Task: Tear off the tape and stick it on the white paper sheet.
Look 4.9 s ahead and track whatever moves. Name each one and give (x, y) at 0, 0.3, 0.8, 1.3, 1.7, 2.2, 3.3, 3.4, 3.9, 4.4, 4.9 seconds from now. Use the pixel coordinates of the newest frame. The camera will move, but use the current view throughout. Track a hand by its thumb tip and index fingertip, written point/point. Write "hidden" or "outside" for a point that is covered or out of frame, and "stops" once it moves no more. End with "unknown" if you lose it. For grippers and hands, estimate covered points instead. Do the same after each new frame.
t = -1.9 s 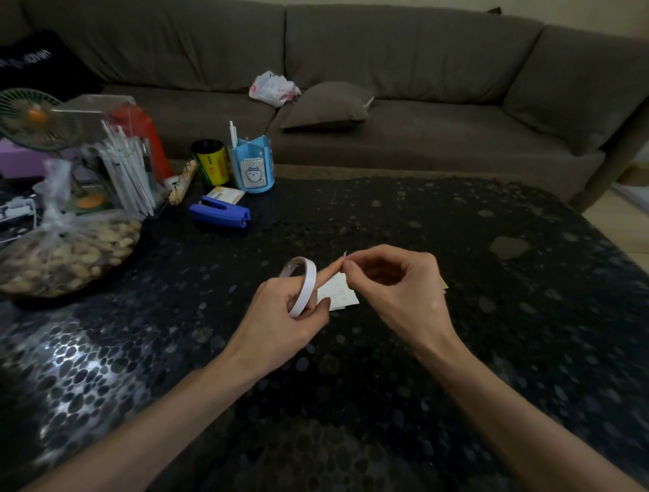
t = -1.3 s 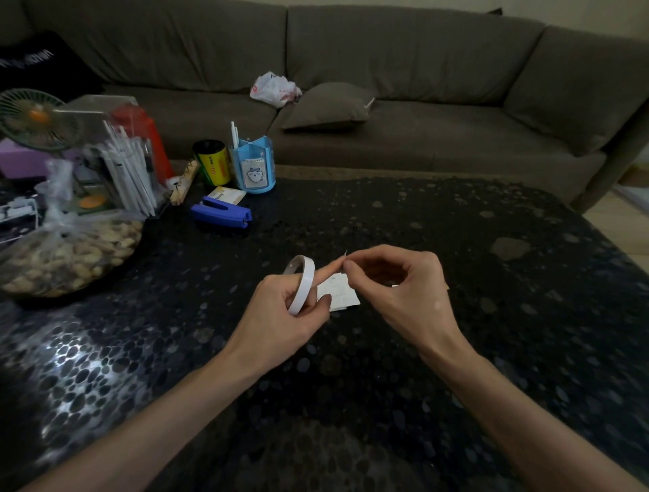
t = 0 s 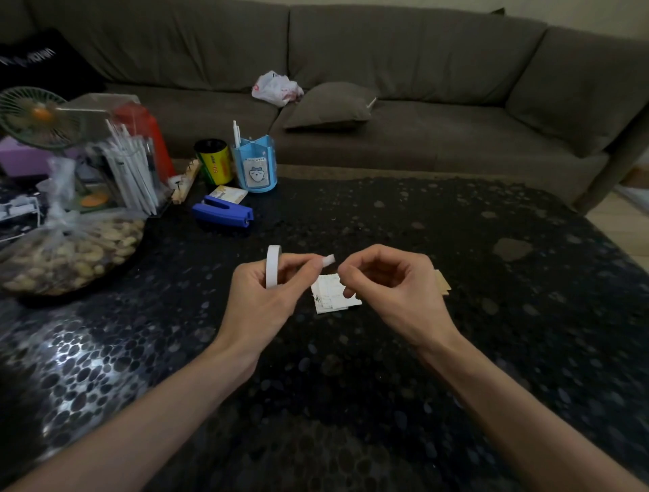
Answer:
white tape roll: (274, 267) (274, 266) (290, 273) (294, 275) (292, 274) (291, 274) (299, 279) stops
small piece of tape: (329, 261) (327, 269) (340, 262) (341, 267) (341, 264) (342, 262) (349, 251) stops
left hand: (322, 266)/(330, 263) (320, 273)/(328, 267) (326, 283)/(341, 265) (325, 289)/(339, 268) (323, 285)/(339, 266) (325, 284)/(342, 263) (328, 298)/(315, 315) (327, 297)/(311, 318) (323, 293)/(314, 295) (326, 293)/(321, 294) (326, 291)/(330, 286)
right hand: (343, 272)/(342, 272) (337, 276)/(337, 275) (346, 275)/(343, 264) (347, 278)/(343, 268) (349, 275)/(343, 267) (349, 272)/(345, 262) (351, 265)/(348, 256) (351, 265)/(347, 255) (353, 264)/(347, 256) stops

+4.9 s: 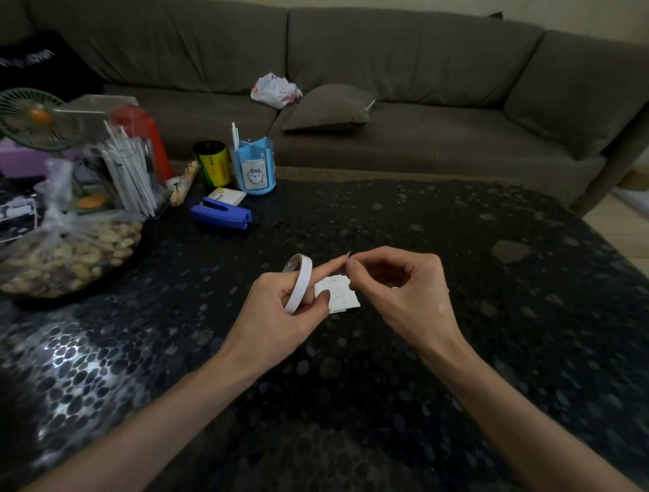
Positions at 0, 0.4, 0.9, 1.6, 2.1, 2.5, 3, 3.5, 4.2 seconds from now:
white tape roll: (297, 282) (297, 281) (298, 282) (276, 269) (276, 269) (288, 275) stops
small piece of tape: (348, 257) (348, 256) (347, 257) (334, 258) (328, 265) (340, 259) (341, 260) (341, 259) (346, 264)
left hand: (325, 294)/(329, 289) (327, 296)/(321, 302) (324, 296)/(317, 295) (321, 269)/(328, 255) (320, 273)/(331, 264) (327, 283)/(343, 262) stops
right hand: (352, 267)/(347, 263) (351, 267)/(346, 263) (352, 268)/(347, 262) (348, 272)/(343, 266) (337, 274)/(337, 265) (345, 270)/(343, 260) (348, 270)/(342, 261) (346, 273)/(342, 259) (350, 275)/(351, 271)

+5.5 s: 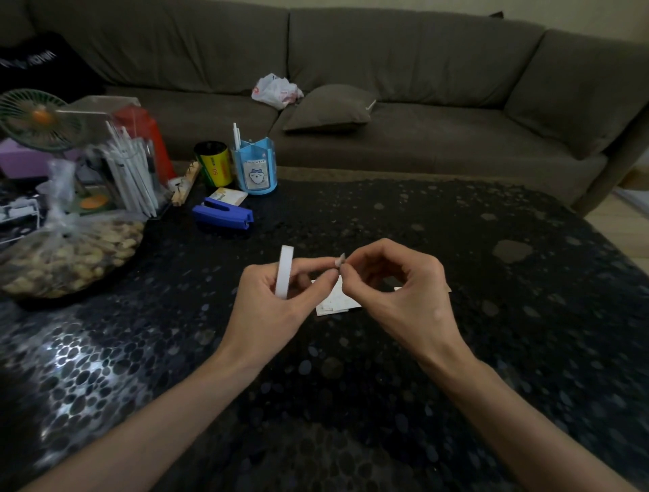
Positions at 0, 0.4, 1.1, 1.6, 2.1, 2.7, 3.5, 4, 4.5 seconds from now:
white tape roll: (284, 271) (274, 269) (292, 276) (292, 276) (286, 272) (281, 270) (284, 272) (296, 278) (298, 279)
small piece of tape: (340, 261) (328, 270) (340, 269) (342, 269) (338, 273) (333, 273) (333, 268) (346, 253) (347, 251)
left hand: (329, 275)/(338, 260) (322, 277)/(328, 270) (326, 288)/(339, 272) (329, 288)/(340, 273) (335, 282)/(341, 274) (328, 280)/(334, 276) (326, 280)/(338, 269) (329, 286)/(343, 252) (330, 289)/(342, 255)
right hand: (346, 272)/(348, 267) (334, 281)/(336, 275) (345, 281)/(340, 270) (343, 283)/(343, 276) (341, 281)/(342, 278) (341, 274)/(339, 269) (340, 276)/(340, 266) (351, 262)/(348, 255) (355, 262)/(349, 257)

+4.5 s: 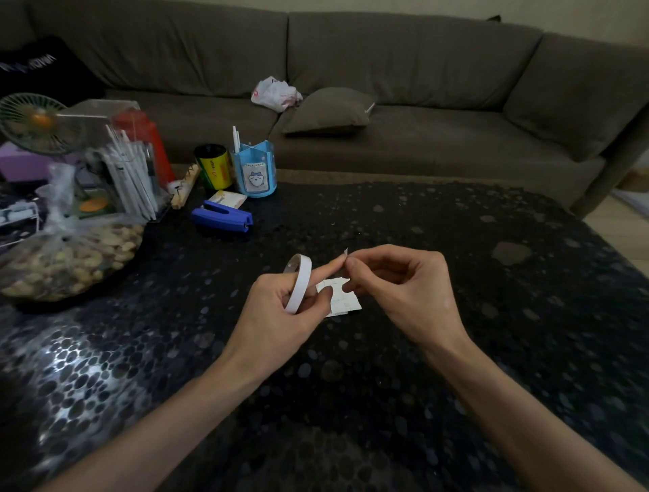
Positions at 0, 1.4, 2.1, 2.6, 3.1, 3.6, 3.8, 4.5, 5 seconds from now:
white tape roll: (297, 282) (296, 284) (295, 280) (300, 285) (298, 283) (295, 280) (289, 276) (275, 271) (278, 272)
small piece of tape: (346, 254) (347, 255) (348, 254) (349, 256) (354, 254) (353, 251) (348, 254) (328, 270) (332, 262)
left hand: (329, 292)/(341, 258) (326, 296)/(322, 317) (331, 286)/(343, 253) (335, 296)/(327, 295) (338, 290)/(349, 255) (340, 286)/(354, 256) (334, 278)/(349, 260) (318, 273)/(328, 272) (319, 275)/(332, 264)
right hand: (354, 265)/(348, 260) (350, 274)/(347, 263) (349, 270)/(348, 262) (349, 274)/(348, 263) (353, 268)/(352, 265) (352, 261)/(349, 263) (350, 262)/(347, 265) (334, 276)/(334, 278) (344, 268)/(348, 263)

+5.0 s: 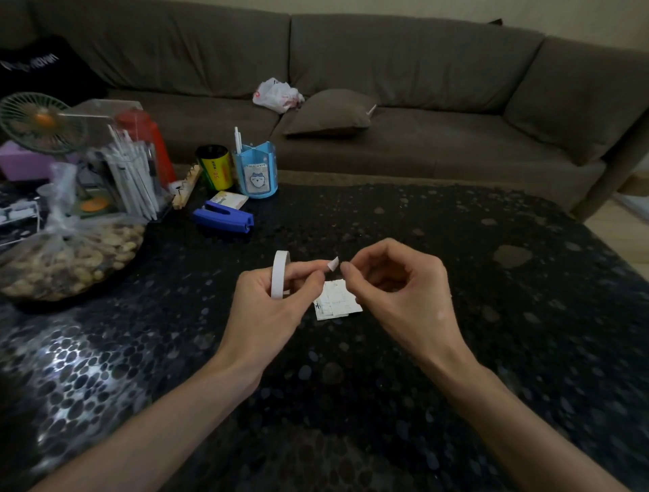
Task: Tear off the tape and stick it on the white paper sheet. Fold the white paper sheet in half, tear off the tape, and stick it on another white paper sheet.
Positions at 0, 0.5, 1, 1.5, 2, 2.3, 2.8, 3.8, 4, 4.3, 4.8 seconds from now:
white tape roll: (280, 274) (294, 281) (294, 281) (290, 278) (296, 282) (298, 284) (281, 276) (281, 282) (285, 285) (277, 283) (270, 280)
small piece of tape: (334, 264) (342, 265) (340, 273) (341, 267) (342, 262) (345, 264) (339, 263) (331, 272) (335, 280) (324, 275) (317, 271)
white tape backing scrap: hidden hidden hidden hidden hidden hidden (353, 265) (398, 294) stops
left hand: (321, 277)/(334, 266) (333, 289)/(348, 266) (328, 291)/(344, 273) (328, 286)/(343, 269) (331, 291)/(343, 262) (334, 293)/(346, 262) (319, 279)/(334, 265) (316, 285)/(330, 273) (320, 290)/(334, 283) (310, 285)/(325, 277) (303, 282)/(318, 272)
right hand: (346, 270)/(350, 265) (347, 277)/(342, 264) (348, 281)/(341, 273) (350, 274)/(342, 269) (350, 273)/(344, 263) (352, 275)/(348, 269) (361, 272)/(360, 268) (398, 293)/(391, 279) (367, 279)/(354, 271) (338, 313)/(334, 286) (353, 306)/(350, 296)

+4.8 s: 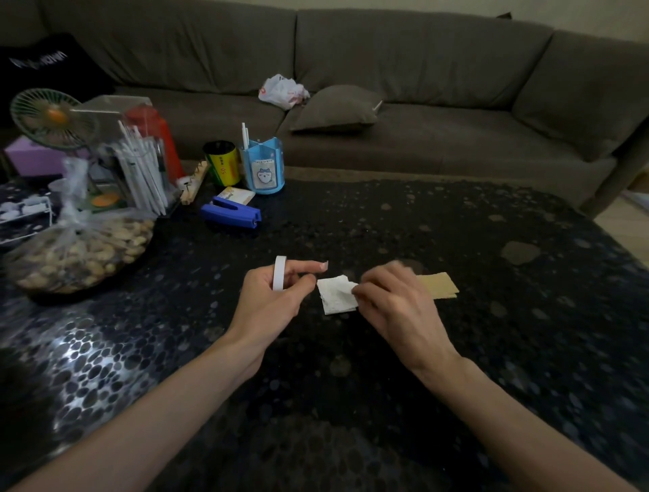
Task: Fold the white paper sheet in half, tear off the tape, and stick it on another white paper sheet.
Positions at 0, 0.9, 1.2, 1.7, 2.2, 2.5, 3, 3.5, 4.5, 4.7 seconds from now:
white tape roll: (279, 274) (283, 278) (284, 279) (295, 287) (297, 289) (295, 297) (280, 300) (281, 314) (291, 319) (293, 318)
small piece of tape: (326, 265) (329, 273) (329, 275) (341, 290) (345, 293) (345, 300) (349, 318) (346, 326) (344, 332) (345, 332)
white paper sheet: (340, 293) (348, 339) stops
left hand: (312, 276)/(327, 266) (318, 282)/(330, 274) (317, 285)/(332, 278) (326, 297)/(343, 294) (327, 299)/(343, 295) (325, 309)/(342, 299) (314, 315)/(309, 330) (319, 337)/(332, 308) (325, 341)/(338, 327) (327, 340)/(339, 328)
right hand: (361, 300)/(357, 291) (359, 333)/(370, 334) (359, 333)/(373, 332) (347, 300)/(340, 295) (349, 291)/(345, 295) (350, 296)/(348, 297) (356, 315)/(353, 318) (352, 327)/(351, 325) (365, 353)/(350, 344) (363, 353)/(349, 343)

